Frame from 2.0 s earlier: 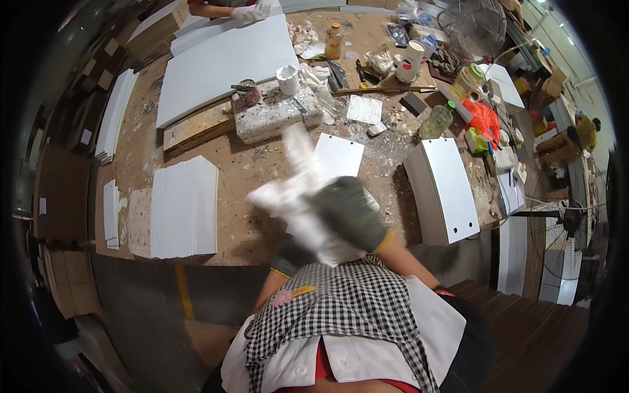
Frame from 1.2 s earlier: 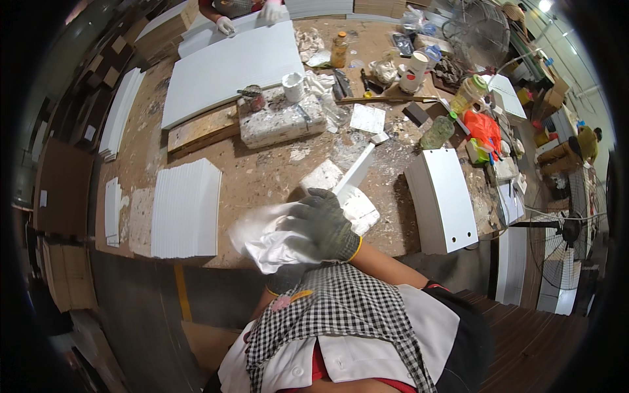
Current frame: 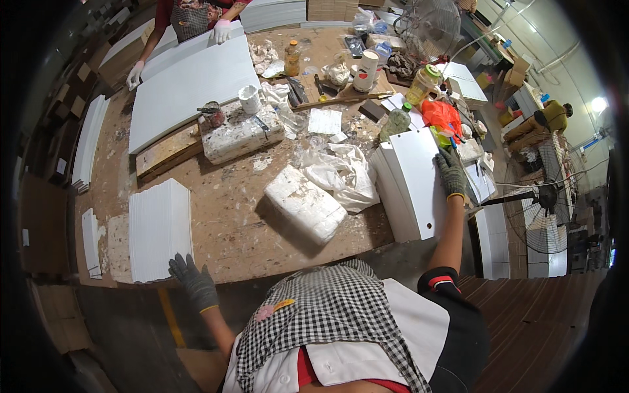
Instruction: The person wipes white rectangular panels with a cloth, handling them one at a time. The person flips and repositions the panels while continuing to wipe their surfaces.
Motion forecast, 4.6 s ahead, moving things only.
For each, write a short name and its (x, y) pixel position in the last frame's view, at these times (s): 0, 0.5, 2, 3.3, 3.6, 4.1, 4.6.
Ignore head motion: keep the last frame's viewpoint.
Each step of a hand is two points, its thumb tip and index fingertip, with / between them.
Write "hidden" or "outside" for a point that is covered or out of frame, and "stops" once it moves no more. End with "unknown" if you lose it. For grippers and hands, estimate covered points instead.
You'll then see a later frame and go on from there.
white wiping cloth: (341, 172) (341, 172) (282, 190) (283, 199) (297, 137) (259, 211) (307, 174)
white panel with holes: hidden (194, 217) (294, 205) (308, 199) (300, 200) (302, 198) (297, 211)
left hand: (203, 267)/(186, 253) (198, 261)/(191, 256) (264, 226)/(263, 220) (316, 248)/(315, 237) (309, 253)/(310, 239) (286, 240)/(276, 227) (276, 228)/(275, 225)
right hand: (438, 156)/(440, 150) (352, 174)/(348, 163) (299, 206)/(286, 181) (282, 240)/(263, 222) (311, 133)/(312, 129) (282, 237)/(273, 211) (312, 213)/(320, 174)

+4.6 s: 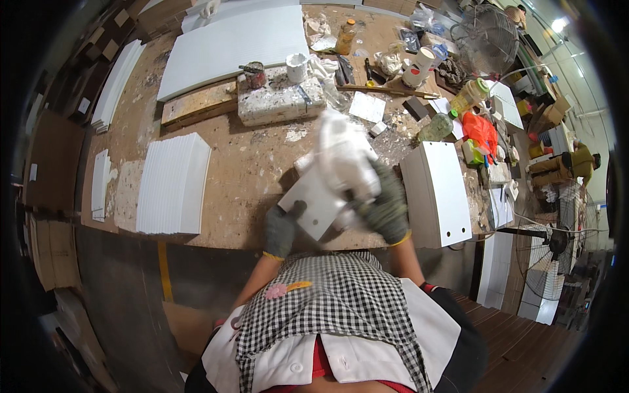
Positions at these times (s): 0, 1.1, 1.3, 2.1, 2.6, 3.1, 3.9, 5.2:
white wiping cloth: (346, 157) (383, 178) (383, 178) (383, 178) (383, 178) (383, 178) (383, 178) (384, 158)
white panel with holes: (324, 192) (322, 186) (321, 189) (326, 181) (325, 181) (324, 181) (323, 182) (326, 175)
small metal scraper blade: (304, 94) hidden hidden (317, 172) (314, 177) (318, 169) (314, 179) (304, 96)
left hand: (300, 204)/(298, 201) (303, 214)/(307, 207) (290, 216)/(299, 210) (303, 231)/(293, 210) (302, 230)/(290, 209) (302, 229)/(291, 208) (303, 228)/(290, 206) (301, 198)/(300, 196)
right hand: (344, 199)/(361, 161) (303, 90)/(315, 85) (307, 89)/(314, 88) (330, 176)/(327, 168) (326, 183)/(322, 176) (330, 176)/(327, 164) (326, 185)/(324, 177) (379, 190)/(379, 180)

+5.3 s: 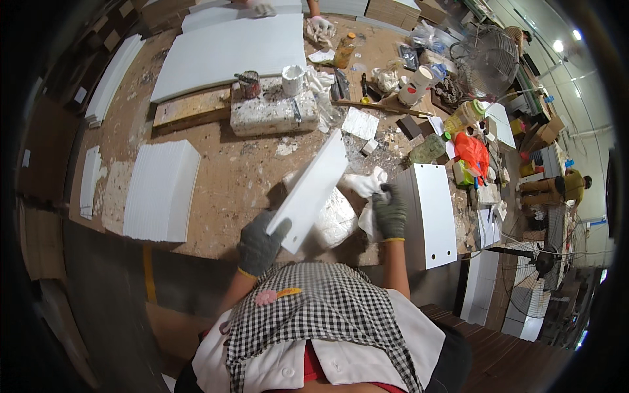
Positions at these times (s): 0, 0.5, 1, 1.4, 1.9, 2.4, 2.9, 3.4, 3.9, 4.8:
white wiping cloth: (369, 192) (360, 141) (404, 202) (404, 202) (404, 202) (364, 186) (283, 216) (334, 173) (362, 158) (301, 208)
white panel with holes: (311, 192) (327, 197) (342, 184) (449, 214) (436, 206) (439, 211) stops
white panel with holes: hidden hidden hidden hidden (183, 184) (198, 192) (325, 194) (306, 204) (304, 197) (333, 204)
left hand: (286, 224)/(280, 218) (297, 240)/(294, 227) (303, 237)/(296, 223) (188, 229)/(173, 213) (179, 228)/(171, 216) (180, 219)/(173, 219) (285, 228)/(285, 225) (264, 219)/(273, 213) (273, 222)/(272, 214) (319, 247)/(323, 235)
right hand: (375, 193)/(381, 184) (363, 139)/(363, 134) (354, 206)/(355, 188) (473, 206)/(478, 199) (416, 212)/(447, 195) (367, 207)/(371, 191) (301, 247)/(298, 219) (339, 158)/(339, 156) (369, 143)/(378, 132) (303, 222)/(303, 205)

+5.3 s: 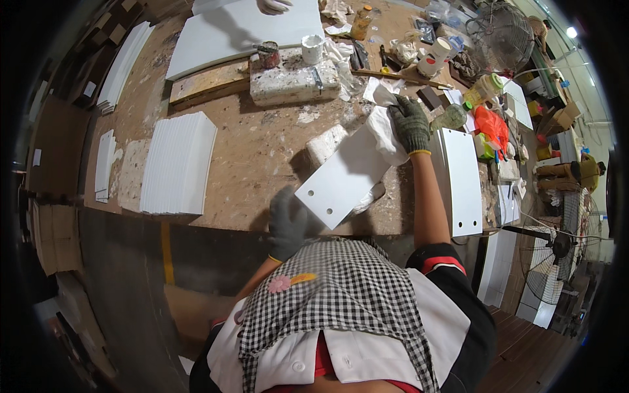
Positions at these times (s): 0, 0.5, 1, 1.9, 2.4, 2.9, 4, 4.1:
white wiping cloth: (386, 130) (338, 211) (347, 170) (388, 163) (402, 160) stops
white panel with holes: (344, 177) (347, 171) (334, 180) (325, 171) stops
small metal scraper blade: (318, 78) (318, 78) (318, 78) (331, 106) (339, 124) (336, 131) stops
left hand: (303, 207)/(293, 186) (276, 189)/(302, 189) (316, 206)/(316, 195) (294, 192)/(297, 189) stops
right hand: (390, 108)/(393, 103) (360, 234)/(349, 226) (323, 175)/(322, 155) (311, 82)/(320, 74) (347, 131)/(348, 124) (339, 139)/(341, 131) stops

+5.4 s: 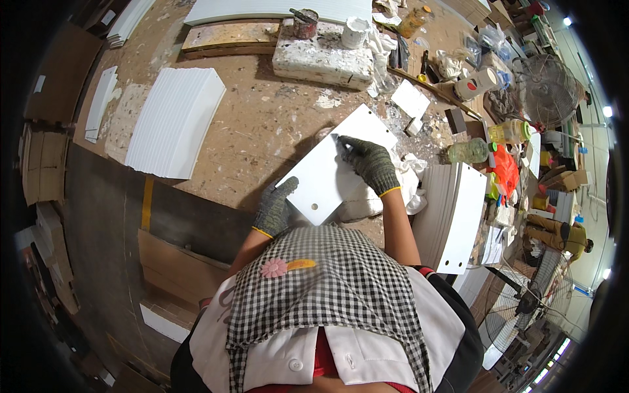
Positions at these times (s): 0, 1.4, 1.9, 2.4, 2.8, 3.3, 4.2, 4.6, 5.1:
white wiping cloth: (409, 182) hidden (411, 167) (346, 169) (395, 162) (397, 164) (402, 169) (394, 159) (328, 196)
white panel with holes: (334, 165) (334, 163) (333, 160) (377, 156) (349, 168) (414, 166) (472, 221) stops
white panel with holes: hidden hidden hidden hidden hidden hidden (194, 116) (198, 119) (352, 161)
white panel with holes: hidden hidden hidden hidden hidden hidden (207, 115) (217, 116) (224, 140)
small metal scraper blade: (338, 141) (356, 65) stops
left hand: (293, 180)/(297, 179) (284, 177)/(298, 175) (292, 181)/(292, 174) (310, 205)/(304, 193) (297, 196)/(290, 186) (327, 219)/(331, 198) (182, 157)/(177, 144) (199, 156)/(192, 150) (303, 197)/(311, 181)
right hand: (341, 153)/(344, 140) (365, 73)/(364, 68) (395, 169)/(396, 162) (332, 203)/(331, 181) (412, 146)/(413, 146) (410, 201)/(425, 184) (410, 182)/(418, 170) (388, 175)/(400, 158) (326, 202)/(327, 176)

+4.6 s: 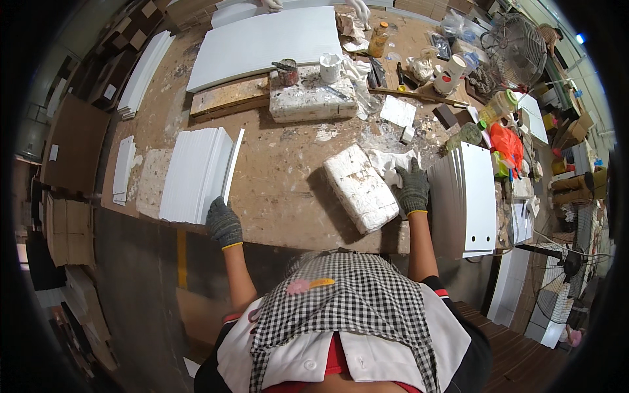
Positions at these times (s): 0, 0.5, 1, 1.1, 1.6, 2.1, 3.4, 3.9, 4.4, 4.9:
white wiping cloth: (395, 167) (336, 206) (382, 147) (373, 166) (394, 148) (386, 148) (350, 190) (417, 239) (364, 199) (410, 179)
white panel with holes: (218, 172) (356, 178) (346, 190) (342, 197) (344, 186) (355, 189) (374, 190) (370, 188) (354, 204) (350, 181)
white panel with holes: (234, 167) (244, 185) stops
left hand: (225, 204)/(217, 200) (321, 218)/(325, 204) (306, 205)/(313, 201) (311, 213)/(316, 212) (313, 209)/(317, 203) (325, 222)/(321, 209) (312, 215)/(322, 205) (336, 201)/(337, 203) (332, 237)/(327, 228) (309, 202)/(311, 199)
right hand: (395, 185)/(402, 166) (340, 216)/(335, 194) (385, 137)/(392, 130) (355, 189)/(360, 176) (394, 133)/(398, 124) (406, 134)/(412, 126) (329, 224)/(339, 196) (401, 241)/(401, 229) (356, 205)/(375, 175) (403, 201)/(416, 184)

